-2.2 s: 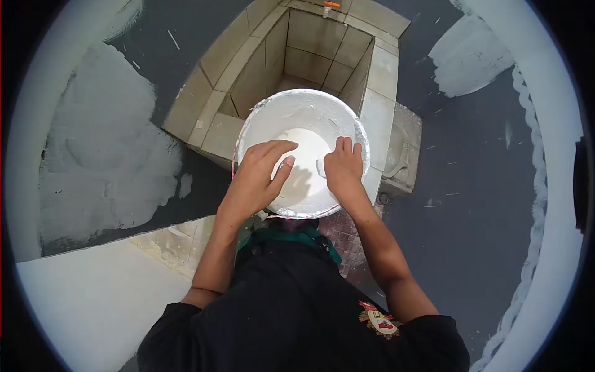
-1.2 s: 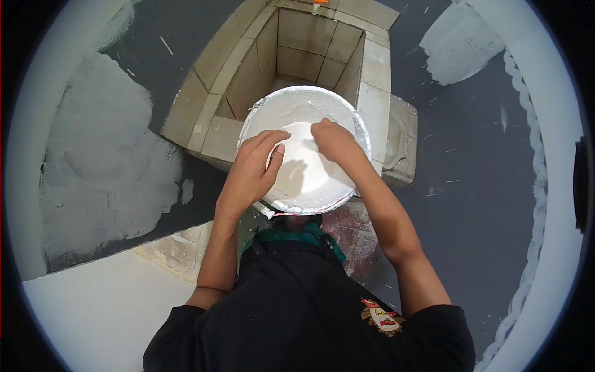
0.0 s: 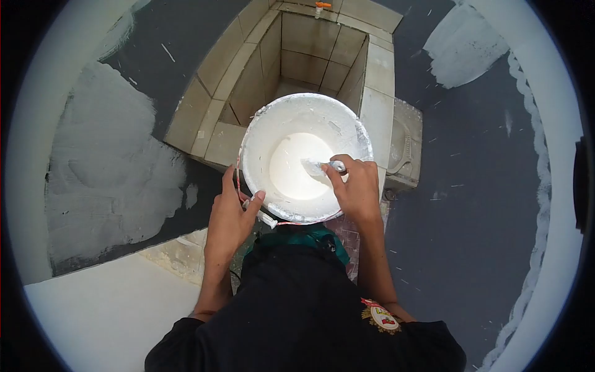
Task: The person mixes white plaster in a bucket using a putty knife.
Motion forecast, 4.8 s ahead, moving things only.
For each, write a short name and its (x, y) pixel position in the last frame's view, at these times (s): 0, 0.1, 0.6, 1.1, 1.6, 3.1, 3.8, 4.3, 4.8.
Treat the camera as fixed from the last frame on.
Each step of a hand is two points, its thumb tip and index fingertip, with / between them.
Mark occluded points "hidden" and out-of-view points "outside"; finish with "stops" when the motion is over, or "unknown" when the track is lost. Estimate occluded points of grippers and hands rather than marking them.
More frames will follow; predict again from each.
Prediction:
white plaster bucket: (306, 158) (307, 157) (352, 149) (361, 96) (330, 44) (305, 27) (308, 24) stops
plaster-covered putty knife: (321, 168) (322, 167) (345, 142) (364, 121) hidden (317, 10) stops
left hand: (260, 196)/(235, 169) (262, 192)/(238, 161) (375, 133)/(360, 82) (368, 70)/(360, 47) (337, 5)/(342, 6) outside/(318, 10) (314, 6)/(314, 8) (316, 2)/(316, 5) (316, 0)/(315, 3)
right hand: (327, 167)/(333, 163) (324, 168)/(331, 163) (342, 149)/(342, 143) (339, 136)/(340, 134) (332, 84)/(340, 86) (325, 10)/(332, 11) (314, 5)/(323, 7) stops

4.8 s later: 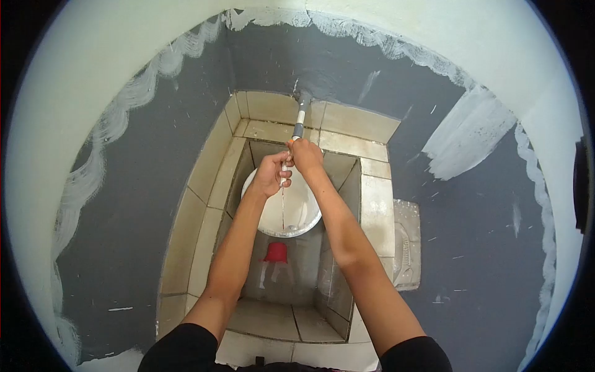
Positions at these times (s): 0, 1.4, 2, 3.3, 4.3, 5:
white plaster bucket: (283, 198) (281, 199) (281, 200) (282, 199) (279, 199) (285, 218)
left hand: (287, 153)/(287, 159) (285, 153)/(286, 160) (285, 153)/(285, 160) (287, 152)/(286, 159) (284, 152)/(284, 159) (294, 174)/(295, 181)
right hand: (286, 145)/(296, 150) (293, 150)/(299, 149) (292, 150)/(299, 148) (291, 148)/(299, 146) (291, 152)/(297, 149) (317, 181)/(328, 170)

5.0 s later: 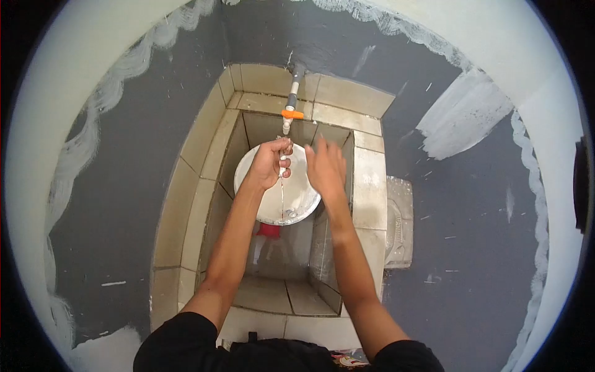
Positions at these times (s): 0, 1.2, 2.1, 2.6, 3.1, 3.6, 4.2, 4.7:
white plaster bucket: (277, 184) outside outside outside outside outside outside outside
plaster-covered putty knife: (290, 212) outside outside outside (330, 360) hidden hidden (336, 356)
left hand: (286, 140)/(287, 147) outside outside outside outside outside outside outside
right hand: (310, 148)/(321, 138) outside outside (341, 371)/(342, 369) (338, 361)/(339, 357) (322, 350)/(323, 346) (343, 340)/(344, 336) (346, 357)/(344, 353)

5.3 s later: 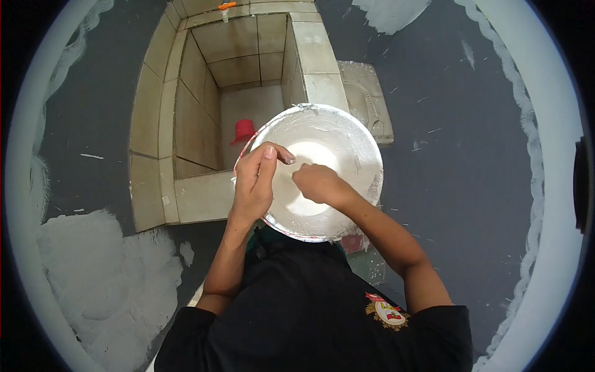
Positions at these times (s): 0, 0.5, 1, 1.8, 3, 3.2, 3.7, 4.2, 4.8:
plaster-covered putty knife: hidden hidden (328, 178) (325, 170) (314, 173) (324, 155) hidden hidden (324, 173)
right hand: (306, 185)/(305, 184) (321, 161)/(319, 158) (334, 177)/(335, 174) (333, 166)/(331, 162) (327, 172)/(323, 169) (336, 156)/(333, 155) (307, 184)/(307, 182) (325, 162)/(322, 158) (331, 171)/(335, 170)

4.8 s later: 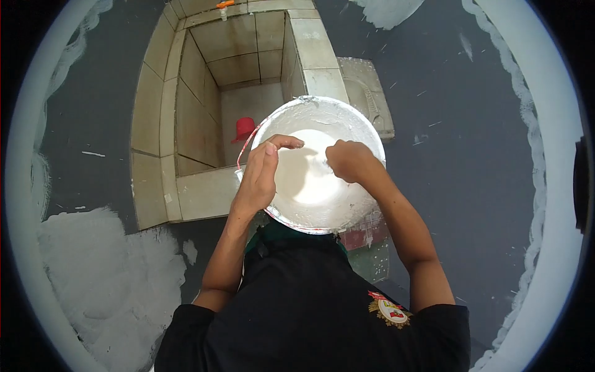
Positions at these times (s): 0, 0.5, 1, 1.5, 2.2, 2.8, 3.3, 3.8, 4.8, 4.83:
plaster-covered putty knife: (326, 165) (326, 159) (326, 154) (304, 190) hidden hidden (328, 153) (307, 193) stops
left hand: (271, 141)/(298, 146) (271, 140)/(297, 146) (267, 140)/(296, 145) (267, 139)/(296, 146) (266, 146)/(295, 128) (268, 143)/(298, 135) (270, 143)/(296, 135) (272, 141)/(298, 134) (277, 144)/(301, 139) (277, 144)/(301, 139)
right hand: (333, 163)/(338, 162) (327, 181)/(331, 182) (339, 159)/(339, 156) (311, 187)/(316, 184) (306, 176)/(303, 174) (317, 160)/(316, 157) (334, 154)/(335, 152) (315, 192)/(321, 190) (329, 154)/(326, 151) (325, 156)/(322, 154)

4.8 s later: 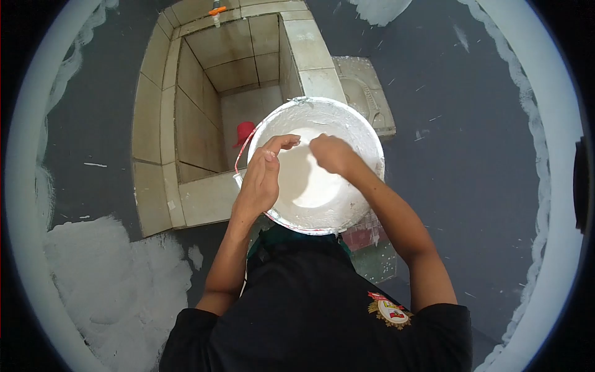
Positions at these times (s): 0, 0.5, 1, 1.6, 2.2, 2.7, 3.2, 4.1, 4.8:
plaster-covered putty knife: (310, 192) (312, 192) (316, 156) (300, 189) (310, 187) (318, 186) (327, 185) (301, 195) hidden
left hand: (270, 147)/(296, 140) (267, 146)/(295, 138) (265, 147)/(293, 140) (257, 147)/(291, 139) unknown
right hand: (323, 157)/(320, 154) (319, 192)/(327, 190) (328, 166)/(329, 170) (304, 186)/(315, 191) (313, 178)/(313, 177) (316, 180)/(317, 182) (337, 181)/(333, 177) (316, 197)/(313, 194) (312, 157)/(311, 156)

